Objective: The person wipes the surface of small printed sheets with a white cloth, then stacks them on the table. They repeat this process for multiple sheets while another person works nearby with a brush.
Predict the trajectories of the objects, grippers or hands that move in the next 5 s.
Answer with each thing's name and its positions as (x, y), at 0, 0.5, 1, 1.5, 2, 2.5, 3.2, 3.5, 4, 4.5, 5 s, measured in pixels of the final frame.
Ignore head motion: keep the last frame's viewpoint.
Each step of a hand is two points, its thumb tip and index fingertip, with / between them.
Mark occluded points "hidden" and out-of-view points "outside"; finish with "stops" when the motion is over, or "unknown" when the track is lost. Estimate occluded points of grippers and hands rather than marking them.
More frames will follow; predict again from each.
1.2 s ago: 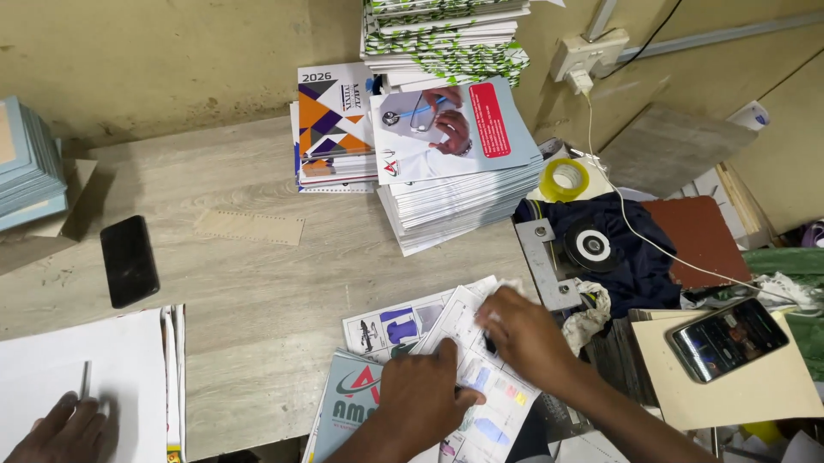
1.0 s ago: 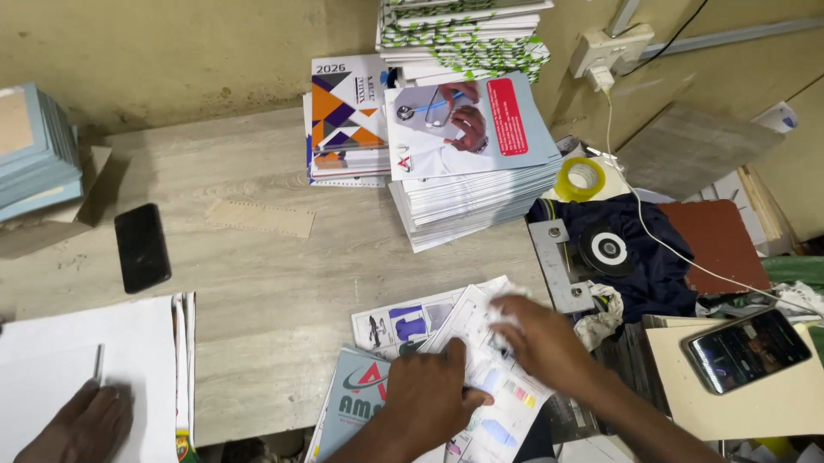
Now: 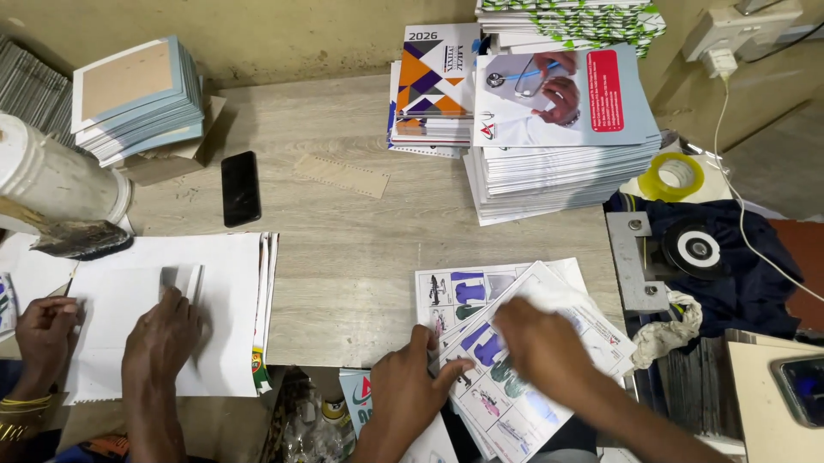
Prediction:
white cloth: (600, 317) (625, 325) (628, 288) (630, 245) (593, 226) stops
stack of printed AMSL sheets: (359, 401) (359, 401) (359, 401) (354, 428) (416, 428) (555, 336) (553, 363) (556, 344) (562, 310) (561, 328) (465, 271)
printed product sheet: (534, 367) (529, 373) (540, 376) (561, 456) (561, 456) (561, 456) hidden hidden hidden hidden hidden
left hand: (472, 362)/(430, 348) (445, 358)/(415, 352) (443, 360)/(418, 351) (300, 311)/(320, 334) (310, 341)/(344, 349) (450, 376)/(425, 342) (382, 335)/(355, 312) unknown
right hand: (525, 329)/(508, 343) (646, 316)/(644, 308) (618, 365)/(610, 377) (711, 216)/(712, 212) (240, 354)/(288, 311) (631, 359)/(626, 335) unknown

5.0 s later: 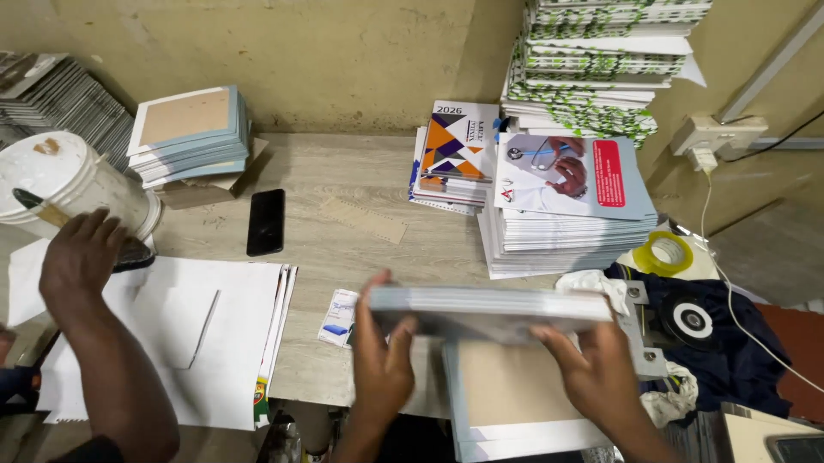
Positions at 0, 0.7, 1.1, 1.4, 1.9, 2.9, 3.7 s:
stack of printed AMSL sheets: (489, 313) (397, 215) (399, 213) (396, 217) (385, 208) (409, 229) (409, 229)
small printed product card: (339, 318) (339, 318) (339, 318) (339, 318) (339, 318) (416, 417) (493, 452)
left hand: (407, 322)/(387, 276) (360, 206)/(348, 188) (389, 192)/(356, 198) (386, 197)/(353, 204) (389, 260)/(400, 252) (413, 377)/(417, 380) (451, 440)/(451, 449)
right hand: (537, 330)/(555, 302) (422, 231)/(449, 213) (423, 232)/(451, 227) (418, 245)/(449, 228) (425, 269)/(427, 237) (459, 396)/(452, 372) outside

